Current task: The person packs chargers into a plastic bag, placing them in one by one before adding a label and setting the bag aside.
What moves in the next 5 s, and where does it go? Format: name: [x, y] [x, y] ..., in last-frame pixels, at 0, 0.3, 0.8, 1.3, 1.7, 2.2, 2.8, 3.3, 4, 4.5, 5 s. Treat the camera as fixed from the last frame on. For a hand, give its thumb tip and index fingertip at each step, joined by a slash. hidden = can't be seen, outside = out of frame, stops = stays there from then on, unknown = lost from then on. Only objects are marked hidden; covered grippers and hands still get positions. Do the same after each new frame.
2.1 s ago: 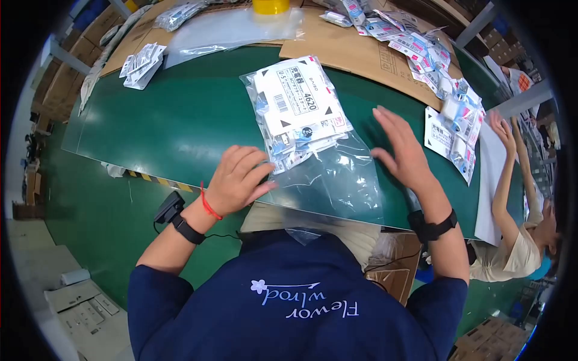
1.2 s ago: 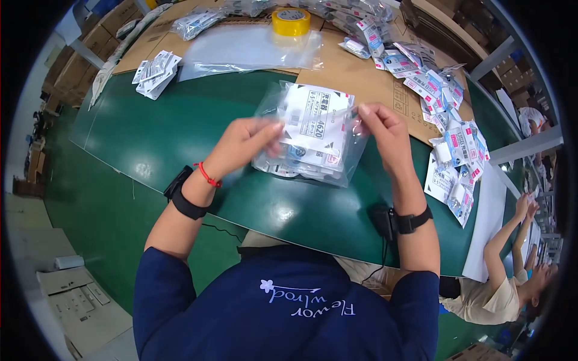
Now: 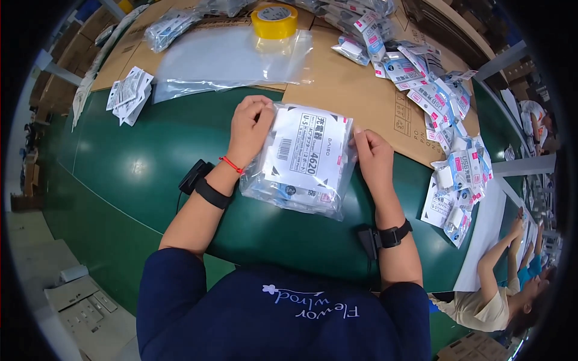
filled plastic bag with white label: [301, 158] [312, 153] [313, 153] [331, 200] [298, 122] [270, 66] [153, 113] stops
clear plastic bag: hidden hidden hidden hidden hidden hidden hidden [245, 108] [248, 101] [266, 153] [272, 154]
left hand: [272, 108]/[266, 119] [283, 111]/[274, 107] [284, 109]/[289, 124] [327, 181]/[330, 177] [277, 109]/[284, 107] [275, 60]/[272, 68] [273, 92]/[267, 76] [266, 93]/[261, 96] [250, 63]/[252, 72] [291, 163]/[289, 153] [258, 156]/[253, 128]
right hand: [356, 131]/[355, 141] [358, 138]/[368, 134] [328, 137]/[331, 114] [376, 187]/[386, 166] [396, 224]/[403, 210] [386, 253]/[393, 236] [379, 218]/[383, 200] [368, 202]/[369, 185] [366, 202]/[366, 185] [378, 167]/[380, 146] [329, 198]/[323, 170]

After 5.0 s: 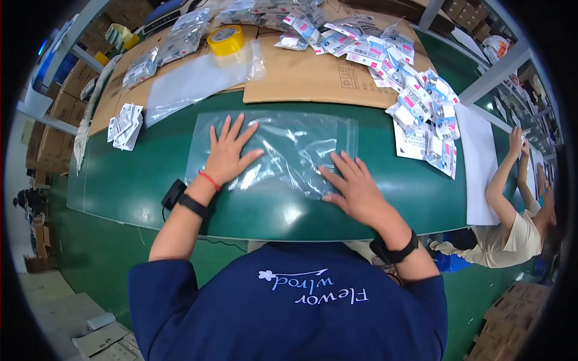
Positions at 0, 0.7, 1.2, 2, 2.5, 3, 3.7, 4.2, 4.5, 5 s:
clear plastic bag: [273, 153] [251, 213] stops
bunch of USB charger packs: hidden [343, 105] [267, 167] [279, 183] [294, 183] [306, 175] [275, 215] stops
USB charger pack: hidden hidden hidden hidden hidden hidden hidden [292, 104] [284, 135] [286, 128]
left hand: [258, 156]/[254, 128] [259, 162]/[260, 141] [261, 169]/[272, 165] [267, 181]/[280, 178] [278, 175]/[298, 171] [292, 197]/[289, 177] [268, 199]/[267, 182] stops
right hand: [329, 198]/[324, 170] [345, 120]/[345, 99] [347, 101]/[337, 90] [330, 171]/[333, 158] [305, 198]/[297, 167] [316, 186]/[308, 168] [332, 114]/[329, 96] [296, 129]/[288, 121] [294, 122]/[285, 113] [301, 147]/[293, 131]

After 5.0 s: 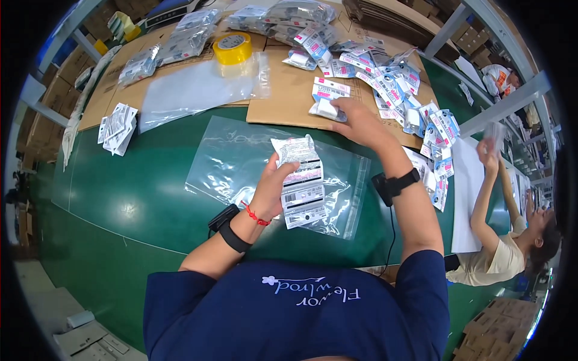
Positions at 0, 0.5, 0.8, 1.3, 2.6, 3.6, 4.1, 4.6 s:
clear plastic bag: [275, 176] [275, 176] [275, 176] [275, 176] [288, 171] [289, 186] [315, 198] [314, 198]
bunch of USB charger packs: [301, 181] [281, 166] [297, 157] [389, 159] [333, 192] [254, 167] [260, 166] [260, 166]
USB charger pack: [329, 99] [301, 141] [303, 164] [391, 162] [337, 196] [253, 167] [258, 170] [258, 170]
left hand: [296, 164]/[295, 144] [260, 126]/[288, 120] [298, 136]/[301, 119] [335, 180]/[330, 168] [353, 241]/[355, 233] [364, 274]/[376, 270] [289, 170]/[295, 163] [342, 182]/[352, 179]
right hand: [338, 123]/[334, 104] [327, 171]/[316, 143] [321, 201]/[312, 176] [402, 150]/[393, 139] [339, 188]/[332, 180] [277, 168]/[280, 149] [392, 201]/[388, 198] [414, 205]/[426, 187]

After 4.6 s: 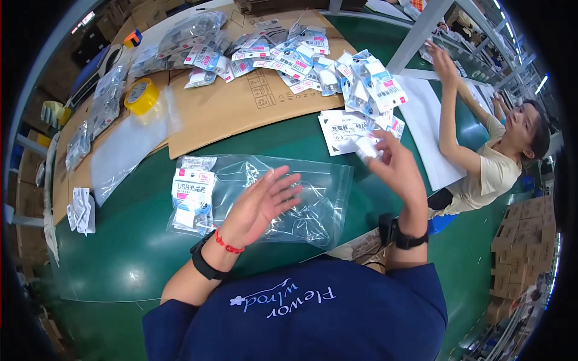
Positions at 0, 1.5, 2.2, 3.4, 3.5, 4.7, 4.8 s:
clear plastic bag: [262, 199] [262, 199] [262, 199] [251, 193] [250, 192] [250, 187] [248, 187]
bunch of USB charger packs: [193, 195] [193, 195] [193, 195] [193, 195] [193, 195] [186, 190] [180, 190]
USB charger pack: [191, 199] [191, 199] [191, 199] [191, 199] [191, 199] [184, 191] [179, 191]
bunch of USB charger packs: [367, 147] [272, 176] [286, 170] [342, 204] [340, 205] [232, 180] [222, 181]
left hand: [272, 175]/[287, 166] [259, 175]/[270, 168] [274, 168]/[273, 158] [321, 210]/[319, 203] [322, 210]/[320, 203] [336, 242]/[339, 235] [332, 240]/[336, 232]
right hand: [368, 162]/[375, 137] [314, 132]/[320, 109] [293, 169]/[302, 130] [328, 197]/[319, 184] [323, 196]/[313, 184] [238, 158]/[236, 149] [235, 156]/[233, 153]

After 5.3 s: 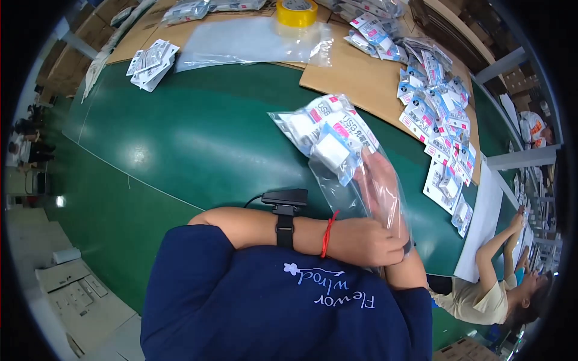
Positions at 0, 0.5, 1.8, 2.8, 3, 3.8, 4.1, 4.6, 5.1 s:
clear plastic bag: [348, 162] [356, 162] [378, 182] stops
bunch of USB charger packs: [303, 122] [325, 130] [302, 126] stops
bunch of USB charger packs: [341, 144] [331, 128] [299, 124] stops
bunch of USB charger packs: hidden hidden [393, 174] [410, 188] [399, 187] [356, 182] [342, 175] [346, 142] [372, 147]
USB charger pack: hidden hidden [420, 122] [420, 122] [420, 122] [396, 102] [383, 103] [421, 108] [371, 160]
left hand: [385, 256]/[391, 251] [398, 221]/[413, 201] [390, 166]/[395, 168] [387, 202]/[393, 169] [382, 160]/[391, 157] [348, 169]/[358, 139] [332, 161]/[341, 127] [330, 110]/[345, 93] [379, 128]/[373, 100]
right hand: [366, 149]/[354, 151] [358, 150]/[351, 147] [457, 208]/[469, 205] [409, 209]/[404, 192] [414, 210]/[415, 191] [372, 121]/[376, 94] [405, 128]/[394, 106] [421, 134]/[426, 101] [363, 205]/[380, 166]

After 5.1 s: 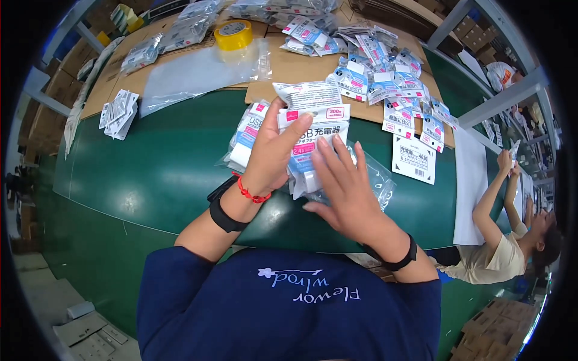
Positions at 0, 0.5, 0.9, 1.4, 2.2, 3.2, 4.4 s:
clear plastic bag: [312, 167] [312, 167] [311, 170] [316, 166] [303, 165] [299, 171] [317, 175]
bunch of USB charger packs: [312, 137] [428, 158] [411, 223] [383, 212] [346, 198] [299, 171] [303, 158]
USB charger pack: [314, 149] [422, 164] [411, 229] [385, 215] [350, 201] [299, 172] [301, 161]
left hand: [310, 117]/[303, 94] [349, 156]/[346, 139] [350, 215]/[340, 210] [355, 220]/[351, 215] [362, 242]/[356, 249] [365, 253]/[363, 263] [319, 190]/[322, 154]
right hand: [323, 194]/[322, 152] [438, 157]/[431, 142] [418, 212]/[411, 203] [383, 205]/[376, 196] [349, 187]/[338, 176] [314, 170]/[313, 160] [344, 108]/[346, 99]

